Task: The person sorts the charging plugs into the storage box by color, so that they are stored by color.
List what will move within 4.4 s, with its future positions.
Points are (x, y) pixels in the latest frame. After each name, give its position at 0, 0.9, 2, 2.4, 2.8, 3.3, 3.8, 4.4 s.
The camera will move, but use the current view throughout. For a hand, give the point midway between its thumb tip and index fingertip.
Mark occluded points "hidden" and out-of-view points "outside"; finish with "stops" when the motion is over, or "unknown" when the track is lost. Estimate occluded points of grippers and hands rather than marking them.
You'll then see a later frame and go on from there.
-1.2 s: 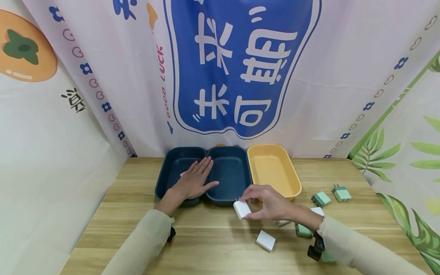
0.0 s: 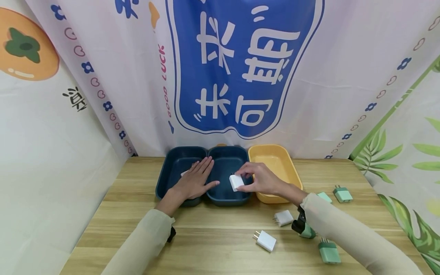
white charging plug: (236, 182) (235, 170) stops
right hand: (230, 183) (229, 170) (230, 165) (232, 167) (234, 170) (239, 178) (244, 189) (250, 209)

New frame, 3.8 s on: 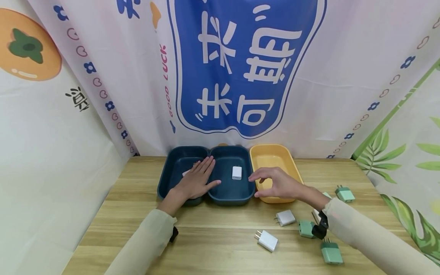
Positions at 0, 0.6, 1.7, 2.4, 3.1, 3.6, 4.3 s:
white charging plug: (268, 241) (268, 241) (268, 241) (268, 241) (264, 236) (260, 225) (252, 209)
right hand: (245, 188) (251, 209) (261, 239) (260, 240) (256, 235) (254, 223) (248, 208)

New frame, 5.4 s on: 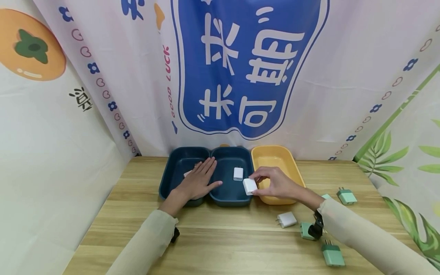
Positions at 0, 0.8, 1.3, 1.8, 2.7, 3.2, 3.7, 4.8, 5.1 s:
white charging plug: (250, 186) (249, 179) (238, 187) stops
right hand: (244, 187) (243, 180) (243, 179) (248, 180) (258, 186) (264, 192) (271, 200) (281, 218) (281, 218)

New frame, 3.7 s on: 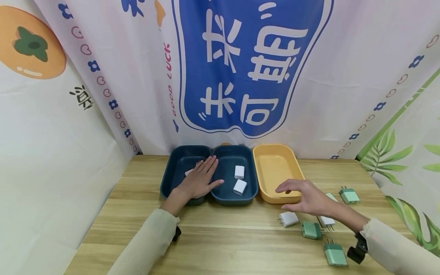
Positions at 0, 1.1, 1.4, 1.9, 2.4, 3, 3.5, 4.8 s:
white charging plug: (289, 218) (289, 218) (289, 218) (289, 218) (289, 220) (285, 223) (278, 220) (266, 191)
right hand: (273, 200) (283, 217) (283, 218) (283, 218) (280, 220) (276, 225) (271, 221) (261, 192)

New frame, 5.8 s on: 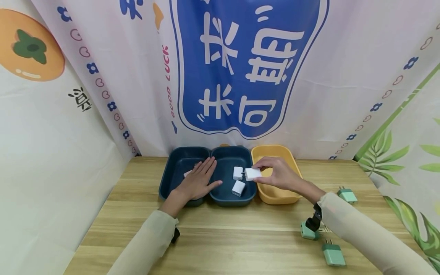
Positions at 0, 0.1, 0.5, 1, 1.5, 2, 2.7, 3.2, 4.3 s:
white charging plug: (253, 174) (252, 173) (248, 168) (245, 161) (241, 157) (240, 155) (239, 154) (239, 162) (239, 162)
right hand: (246, 175) (245, 173) (242, 168) (239, 162) (235, 158) (234, 156) (233, 154) (237, 153) (253, 159)

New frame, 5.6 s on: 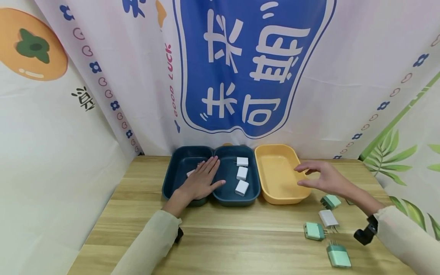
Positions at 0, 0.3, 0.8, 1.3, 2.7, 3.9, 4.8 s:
white charging plug: (328, 218) (328, 218) (328, 218) (328, 218) (328, 218) (328, 211) (323, 191)
right hand: (290, 177) (297, 181) (308, 193) (316, 206) (318, 218) (319, 212) (315, 191)

